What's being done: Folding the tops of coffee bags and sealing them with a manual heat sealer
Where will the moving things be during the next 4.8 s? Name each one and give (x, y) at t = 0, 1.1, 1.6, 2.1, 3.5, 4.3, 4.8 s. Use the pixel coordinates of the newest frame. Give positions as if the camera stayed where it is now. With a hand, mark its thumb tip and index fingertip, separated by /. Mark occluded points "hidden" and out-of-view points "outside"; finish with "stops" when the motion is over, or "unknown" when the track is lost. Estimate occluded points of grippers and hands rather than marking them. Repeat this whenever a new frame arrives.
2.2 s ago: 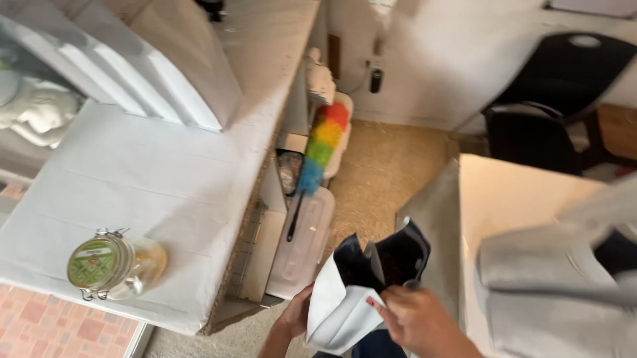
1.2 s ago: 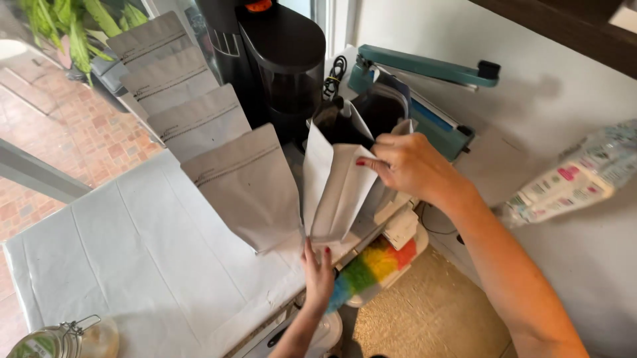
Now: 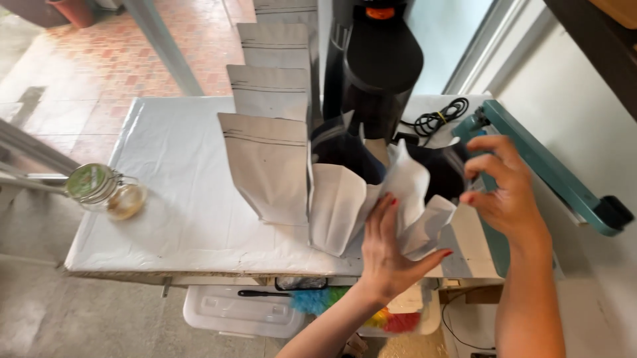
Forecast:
white coffee bag: (423, 199) (457, 212) (454, 219) (452, 224) (483, 228) (467, 236) (472, 234)
left hand: (447, 251)/(393, 202) (420, 219)/(415, 216) (417, 222)/(408, 232) (405, 207)/(410, 182) (444, 228)/(445, 229) (469, 213)/(464, 213) (449, 224)/(453, 226)
right hand: (466, 200)/(467, 179) (477, 232)/(475, 227) (484, 229)/(486, 237) (435, 278)/(467, 258) (497, 240)/(495, 236) (487, 211)/(482, 212) (476, 218)/(478, 215)

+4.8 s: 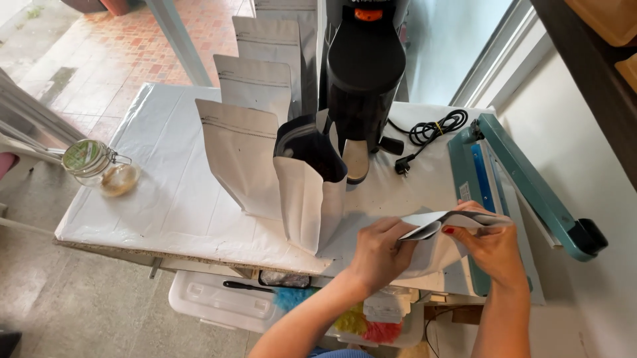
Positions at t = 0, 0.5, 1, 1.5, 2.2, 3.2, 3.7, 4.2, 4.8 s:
white coffee bag: (438, 244) (423, 226) (428, 224) (446, 231) (443, 233) (427, 242) (452, 236) (450, 230) (447, 226)
left hand: (413, 231)/(418, 233) (433, 310)/(429, 235) (421, 277)/(430, 249) (413, 209)/(405, 215) (437, 220)/(423, 165) (432, 211)/(436, 211) (490, 209)/(476, 202) (485, 216)/(474, 207) (477, 209)/(467, 202)
right hand: (446, 229)/(449, 226) (467, 275)/(455, 220) (462, 244)/(466, 233) (461, 263)/(471, 259) (463, 242)/(469, 218) (466, 224)/(459, 223) (489, 228)/(488, 229) (485, 230)/(473, 229) (489, 236)/(468, 238)

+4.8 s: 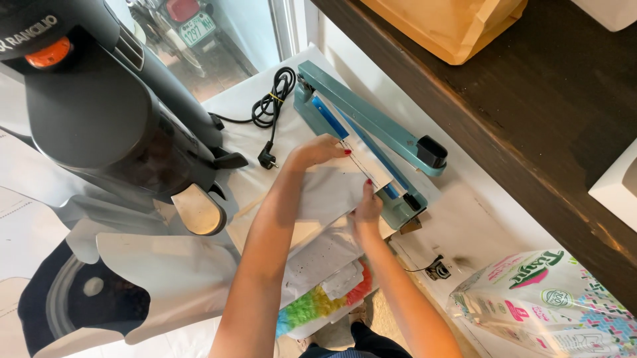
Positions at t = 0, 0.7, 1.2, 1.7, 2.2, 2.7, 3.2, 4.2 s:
white coffee bag: (336, 187) (338, 185) (338, 184) (335, 186) (334, 187) (335, 186) (334, 186) (308, 213)
teal manual heat sealer: (363, 131) (364, 129) (362, 130) (352, 131) (348, 129) (349, 127) (352, 131) (357, 142)
left hand: (350, 154)/(340, 150) (348, 153)/(343, 150) (349, 151)/(341, 149) (355, 150)/(347, 145) (354, 166)/(350, 154) (355, 165)/(351, 152) (352, 167)/(349, 152) (292, 174)/(287, 159)
right hand: (368, 179)/(356, 187) (418, 109)/(419, 109) (392, 133)/(389, 116) (368, 164)/(388, 135) (376, 168)/(392, 143) (377, 168)/(390, 146) (377, 167)/(390, 147) (399, 161)/(416, 129)

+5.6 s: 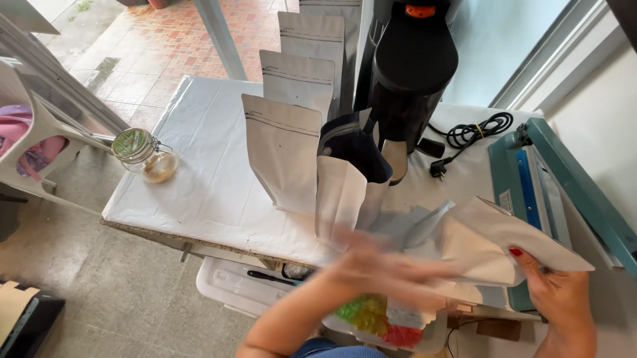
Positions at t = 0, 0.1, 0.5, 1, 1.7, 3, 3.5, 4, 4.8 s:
white coffee bag: (488, 244) (488, 241) (488, 228) (499, 230) (505, 234) (492, 237) (482, 237) stops
teal manual heat sealer: (557, 204) (557, 204) (557, 204) (557, 204) (557, 204) (557, 204) (557, 204) (572, 204) (542, 210)
left hand: (417, 271)/(380, 248) (135, 254)/(61, 212) (177, 192)/(100, 205) (498, 324)/(499, 313) (515, 186)/(507, 182) (518, 214)/(500, 216) (518, 214)/(506, 216) (521, 214)/(509, 216) (529, 220)/(512, 219)
right hand: (516, 249)/(521, 236) (522, 251)/(527, 234) (532, 228)/(536, 223) (536, 233)/(533, 252) (558, 205)/(561, 209) (527, 245)/(512, 252) outside outside (554, 252)/(593, 245)

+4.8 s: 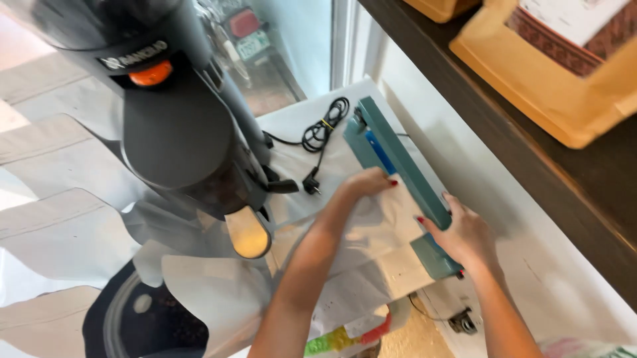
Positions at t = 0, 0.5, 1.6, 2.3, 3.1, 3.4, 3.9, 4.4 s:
white coffee bag: (376, 221) (380, 220) (376, 271) (362, 280) (387, 326) (391, 330) outside outside
teal manual heat sealer: (400, 174) (404, 169) (415, 165) stops
left hand: (398, 183)/(387, 185) (398, 193)/(388, 186) (360, 340)/(344, 245) (335, 260)/(341, 267) (353, 344)/(368, 339) (359, 349)/(372, 342) outside outside
right hand: (423, 220)/(446, 193) (429, 214)/(443, 194) (416, 309)/(395, 199) (387, 227)/(386, 230) (423, 305)/(428, 319) (427, 306)/(430, 320) outside outside

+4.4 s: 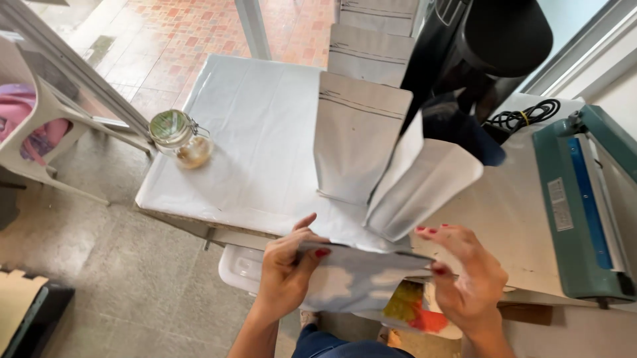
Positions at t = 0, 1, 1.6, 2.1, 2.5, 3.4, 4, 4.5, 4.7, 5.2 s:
white coffee bag: (358, 276) (291, 45) (310, 20) (310, 8) stops
white coffee bag: (428, 174) (428, 174) (428, 174) (455, 169) (466, 194) (475, 207) (486, 209) (491, 202) (476, 210) (474, 217)
left hand: (321, 244)/(327, 255) (268, 7)/(273, 17) outside (422, 169)/(440, 136) (475, 166)/(480, 169) (443, 198)/(438, 200) (453, 234)/(454, 209) (461, 189)/(446, 193) (453, 197)/(435, 205) (490, 199)/(481, 189)
right hand: (436, 266)/(430, 237) (344, 215)/(349, 205) (335, 207)/(340, 199) (488, 144)/(485, 126) (519, 181)/(513, 191) (518, 228)/(529, 229) (537, 231)/(555, 218) (527, 225)/(518, 226) (525, 221)/(521, 235) (494, 213)/(502, 184)

